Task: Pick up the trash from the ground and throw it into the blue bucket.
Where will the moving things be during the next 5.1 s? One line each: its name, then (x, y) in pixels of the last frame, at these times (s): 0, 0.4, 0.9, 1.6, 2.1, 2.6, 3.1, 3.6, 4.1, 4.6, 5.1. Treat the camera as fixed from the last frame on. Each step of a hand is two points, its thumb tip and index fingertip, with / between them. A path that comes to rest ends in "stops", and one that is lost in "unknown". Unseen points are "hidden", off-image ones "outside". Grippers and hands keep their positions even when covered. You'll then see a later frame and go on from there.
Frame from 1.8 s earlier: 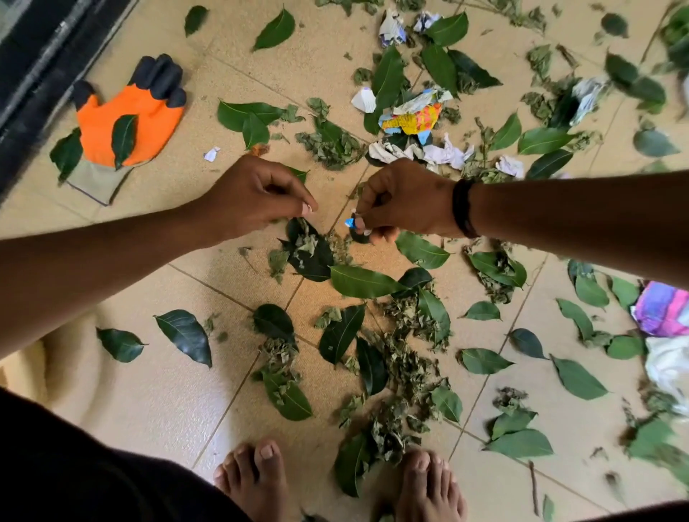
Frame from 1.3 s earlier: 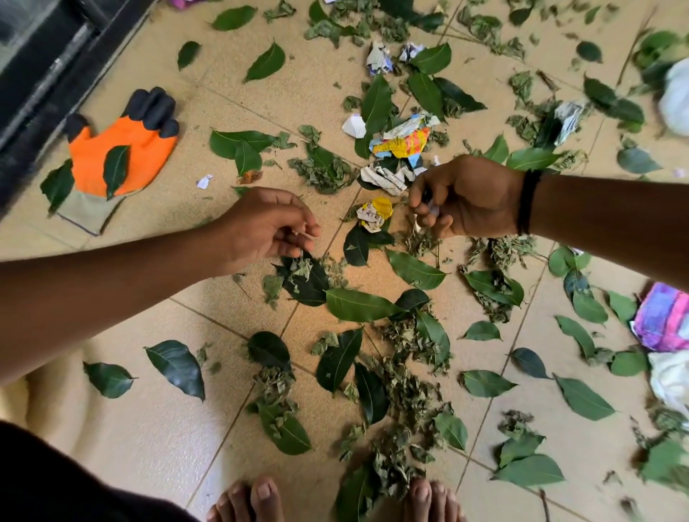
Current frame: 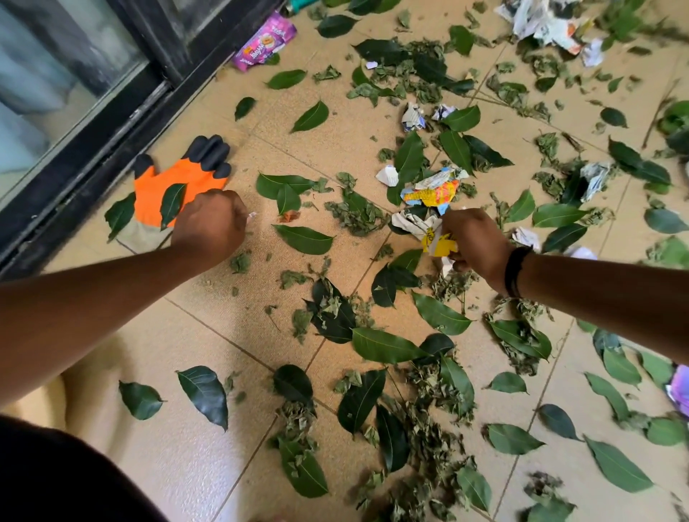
small lilac paper scrap: (251, 217) (267, 204) (299, 244) (359, 282) hidden hidden hidden hidden hidden hidden hidden
crumpled white paper piece: (388, 175) (388, 175) (387, 174) (387, 270) (361, 324) (350, 326) (340, 312) hidden hidden hidden hidden
crumpled yellow wrapper: (439, 243) (467, 215) (458, 243) (442, 294) (543, 255) (540, 259) (537, 264) hidden hidden hidden hidden
left hand: (236, 215)/(239, 222) (278, 201)/(275, 210) (320, 213)/(352, 228) (386, 239)/(400, 277) (386, 319)/(400, 319) (349, 328)/(381, 309) (336, 315)/(353, 285) unknown
right hand: (441, 220)/(440, 235) (454, 191)/(460, 202) (392, 170)/(397, 157) (389, 276)/(395, 282) (512, 222)/(509, 222) (528, 238)/(533, 229) (515, 232)/(515, 233) unknown

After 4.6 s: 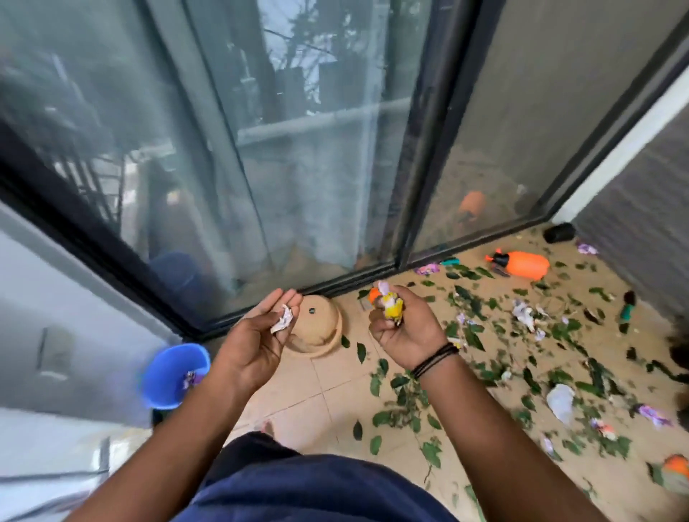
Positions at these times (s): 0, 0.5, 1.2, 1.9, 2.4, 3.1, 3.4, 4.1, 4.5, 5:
crumpled white paper piece: (282, 320) (88, 380) (152, 382) hidden hidden hidden hidden hidden hidden hidden
crumpled yellow wrapper: (393, 307) (174, 324) (178, 378) (150, 371) hidden hidden hidden hidden hidden hidden
crumpled pale pink paper: (384, 290) (141, 311) (161, 367) hidden hidden hidden hidden hidden hidden hidden
left hand: (286, 317)/(288, 293) (83, 380)/(84, 367) (150, 385)/(147, 381) (115, 383)/(143, 381) (180, 405)/(185, 401) (333, 425)/(334, 428) (396, 439)/(398, 439) (440, 434)/(438, 436) (473, 440)/(478, 444) (483, 444)/(485, 443)
right hand: (381, 287)/(379, 290) (168, 308)/(161, 315) (175, 373)/(173, 372) (164, 357)/(168, 359) (213, 370)/(210, 380) (375, 443)/(368, 446) (437, 473)/(430, 472) (467, 456)/(464, 458) (490, 473)/(502, 479) (499, 469)/(504, 473)

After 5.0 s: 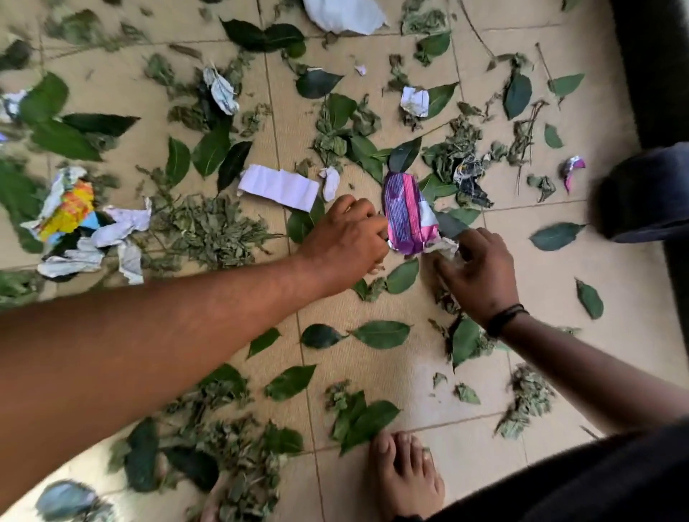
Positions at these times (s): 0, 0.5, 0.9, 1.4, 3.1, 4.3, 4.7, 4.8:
large pink and purple wrapper: (407, 213) (407, 213) (400, 218) (392, 229) hidden hidden hidden hidden
crumpled white tissue: (445, 246) (526, 200) (504, 197) (480, 188) hidden hidden hidden hidden
left hand: (373, 264)/(374, 260) (376, 265)/(370, 257) (347, 213)/(398, 192) (388, 201)/(388, 195) unknown
right hand: (435, 257)/(448, 250) (508, 213)/(499, 214) (487, 216)/(502, 211) (475, 216)/(487, 205) unknown

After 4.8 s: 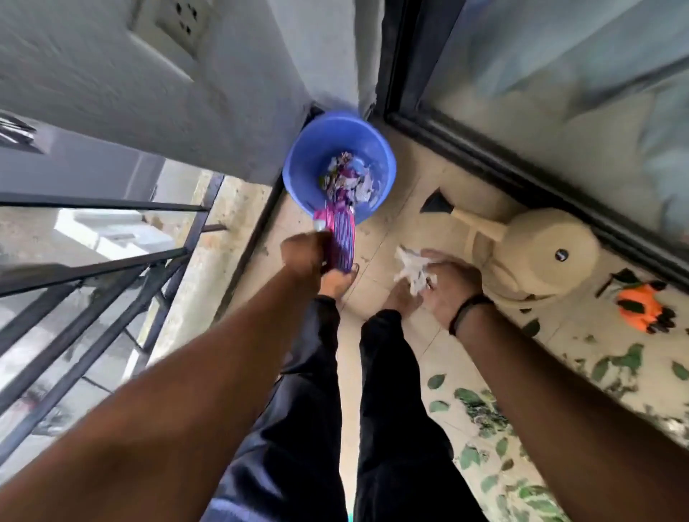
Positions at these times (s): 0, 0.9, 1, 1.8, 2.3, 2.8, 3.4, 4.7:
large pink and purple wrapper: (329, 266) (347, 166) (347, 166) hidden hidden hidden hidden hidden
crumpled white tissue: (477, 287) (353, 187) (353, 187) hidden hidden hidden hidden hidden

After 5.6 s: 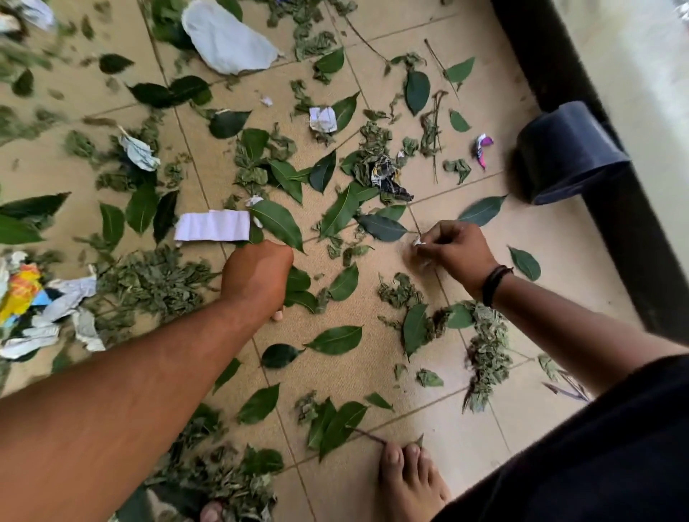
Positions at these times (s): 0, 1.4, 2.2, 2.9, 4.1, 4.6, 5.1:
crumpled black and silver wrapper: (388, 178) (444, 168) hidden hidden (374, 225) stops
small magenta wrapper scrap: (481, 149) (481, 149) (484, 137) (394, 148) (364, 200) stops
left hand: (264, 274)/(276, 281) (262, 273)/(277, 282) (268, 275)/(279, 282) (265, 273)/(274, 284) (239, 188)/(230, 192) (255, 202)/(254, 203) (257, 202)/(248, 200)
right hand: (417, 251)/(424, 252) (446, 166)/(453, 159) (476, 141)/(483, 152) (409, 152)/(400, 143) (360, 209)/(366, 215) stops

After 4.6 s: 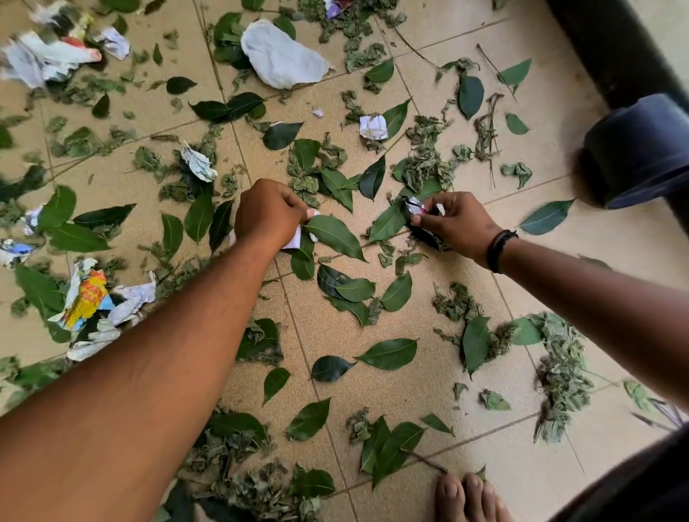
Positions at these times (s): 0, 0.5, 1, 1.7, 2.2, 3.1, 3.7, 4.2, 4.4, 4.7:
crumpled black and silver wrapper: (428, 230) (427, 230) (434, 230) (403, 201) (425, 332) hidden hidden hidden hidden hidden
small magenta wrapper scrap: (416, 207) (415, 206) (424, 207) (362, 206) (358, 322) hidden hidden hidden hidden hidden
small folded white paper: (312, 214) (312, 207) (303, 144) (336, 208) (370, 274) hidden hidden hidden hidden hidden
left hand: (307, 209)/(306, 210) (309, 209)/(300, 207) (287, 133)/(288, 127) (340, 153)/(384, 167) (371, 299)/(358, 237) unknown
right hand: (412, 218)/(419, 223) (414, 216)/(417, 221) (420, 216)/(425, 222) (363, 225)/(380, 219) (392, 253)/(388, 299) unknown

